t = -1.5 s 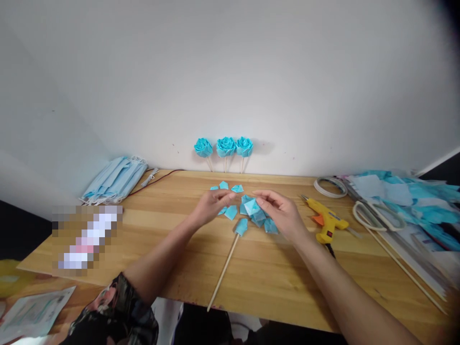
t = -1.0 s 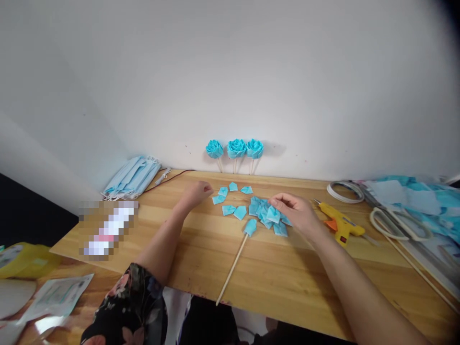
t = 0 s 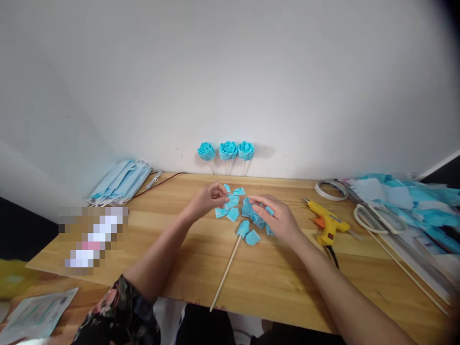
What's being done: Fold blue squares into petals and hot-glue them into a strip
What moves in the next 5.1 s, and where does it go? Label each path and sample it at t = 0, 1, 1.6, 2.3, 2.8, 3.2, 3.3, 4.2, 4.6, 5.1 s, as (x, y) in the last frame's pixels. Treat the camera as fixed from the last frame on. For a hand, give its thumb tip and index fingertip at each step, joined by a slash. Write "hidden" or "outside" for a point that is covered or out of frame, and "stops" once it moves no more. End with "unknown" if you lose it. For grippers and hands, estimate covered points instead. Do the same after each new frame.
wooden stick with blue bud: (229, 265) (229, 265) (229, 265) (229, 264) (197, 255) (187, 222) (187, 220) (190, 213) stops
folded blue petal: hidden (255, 206) (255, 206) (264, 199) (265, 200) (258, 208) (255, 210) (281, 218) stops
left hand: (230, 200)/(225, 196) (239, 200)/(233, 198) (244, 203)/(237, 201) (242, 218)/(228, 226) (205, 246)/(200, 255) (191, 214)/(187, 222) (200, 203)/(197, 203) (238, 195)/(231, 206) (236, 213)/(231, 221) (240, 209)/(229, 221)
right hand: (255, 206)/(248, 199) (264, 200)/(256, 197) (263, 200)/(254, 195) (273, 192)/(269, 192) (272, 194)/(271, 190) (263, 198)/(261, 201) (260, 200)/(257, 203) (280, 199)/(273, 199) (271, 209)/(270, 209) (278, 198)/(276, 193)

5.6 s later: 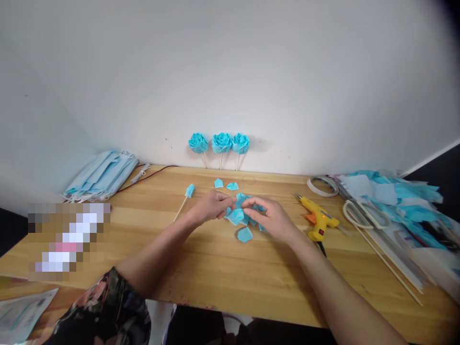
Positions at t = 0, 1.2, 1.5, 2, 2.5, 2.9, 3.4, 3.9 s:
folded blue petal: (244, 235) (242, 236) (246, 231) (236, 203) hidden hidden hidden hidden
left hand: (236, 200)/(235, 213) (225, 202)/(223, 207) (223, 197)/(221, 202) (211, 185)/(209, 194) (211, 185)/(207, 193) (213, 187)/(212, 194) (221, 192)/(221, 199) (220, 187)/(223, 188)
right hand: (244, 210)/(241, 211) (246, 236)/(242, 236) (249, 231)/(243, 233) (242, 193)/(238, 193) (230, 189)/(223, 186) (245, 184)/(243, 184) (252, 192)/(251, 194) (236, 187)/(238, 187)

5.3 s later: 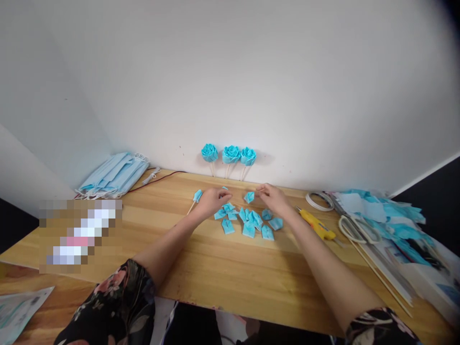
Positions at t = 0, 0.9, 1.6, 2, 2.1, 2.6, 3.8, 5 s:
left hand: (230, 196)/(232, 199) (230, 196)/(233, 195) (254, 211)/(254, 202) (246, 202)/(246, 203) (246, 201)/(245, 202) (242, 197)/(240, 190) (238, 196)/(236, 198) (240, 196)/(237, 198)

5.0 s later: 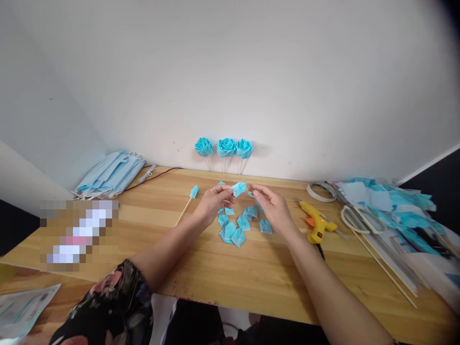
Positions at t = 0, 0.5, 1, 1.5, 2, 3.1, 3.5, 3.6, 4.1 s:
folded blue petal: (239, 189) (253, 188) hidden hidden hidden hidden hidden hidden hidden
folded blue petal: hidden hidden hidden hidden hidden (248, 206) (245, 197) (245, 198) (248, 193)
left hand: (235, 190)/(232, 193) (242, 204)/(240, 182) (221, 185)/(221, 175) (226, 189)/(228, 181) (226, 191)/(229, 182) (243, 205)/(242, 210) (238, 200)/(237, 205) (239, 201)/(237, 206) (216, 176)/(221, 176)
right hand: (253, 193)/(249, 188) (259, 188)/(257, 186) (272, 196)/(266, 190) (264, 225)/(262, 199) (258, 206)/(244, 204) (255, 200)/(249, 194) (251, 202)/(248, 191) (251, 202)/(247, 191) (253, 196)/(252, 185)

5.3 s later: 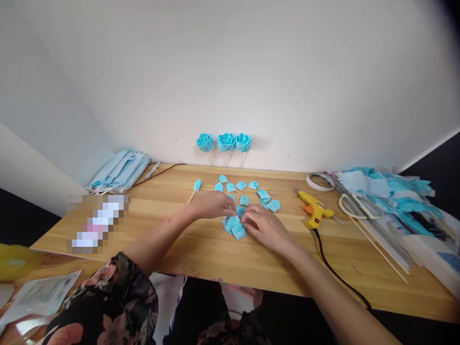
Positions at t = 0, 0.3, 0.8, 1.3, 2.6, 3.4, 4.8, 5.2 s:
wooden stick with blue bud: (190, 199) (190, 199) (190, 199) (190, 199) (190, 199) (190, 199) (202, 202) (197, 197)
folded blue petal: hidden hidden hidden hidden (252, 193) (243, 202) (252, 190) (252, 190)
folded blue petal: (239, 231) (239, 233) (268, 196) hidden hidden hidden hidden hidden
left hand: (234, 212)/(234, 214) (233, 217)/(234, 220) (234, 185)/(230, 187) (233, 187)/(232, 189) (237, 191)/(238, 187) (239, 198)/(237, 202) (207, 198)/(215, 193) (204, 195)/(209, 191)
right hand: (247, 221)/(242, 225) (247, 226)/(240, 226) (277, 197)/(273, 197) (258, 185)/(246, 178) (256, 188)/(253, 183) (247, 195)/(242, 190) (258, 190)/(253, 186) (258, 190)/(254, 184)

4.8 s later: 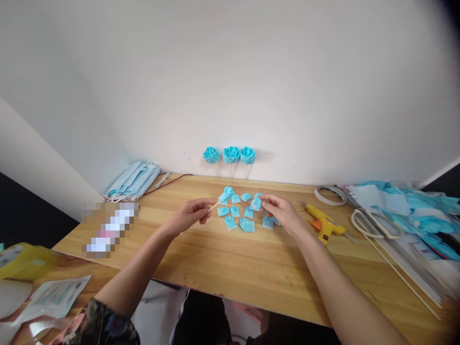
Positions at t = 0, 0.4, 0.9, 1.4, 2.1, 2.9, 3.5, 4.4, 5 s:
wooden stick with blue bud: (206, 213) (202, 207) (185, 207) stops
yellow hot glue gun: (325, 223) (325, 223) (325, 223) (325, 223) (325, 223) (324, 224) (333, 224) (291, 217) (287, 221)
folded blue petal: (256, 202) (256, 202) (254, 203) (249, 208) (253, 208) (248, 200) (248, 199) (243, 196) (243, 198)
left hand: (211, 210)/(219, 204) (208, 206)/(214, 202) (224, 203)/(226, 198) (248, 205)/(244, 211) (253, 208)/(252, 216) (247, 206)/(244, 214) (247, 204)/(243, 213) (240, 198)/(238, 207) (241, 200)/(239, 209)
right hand: (262, 203)/(257, 199) (261, 203)/(258, 197) (259, 202)/(255, 196) (255, 204)/(250, 200) (257, 201)/(252, 196) (329, 211)/(329, 223) (337, 222)/(330, 226) (284, 211)/(268, 210) (280, 216)/(264, 210)

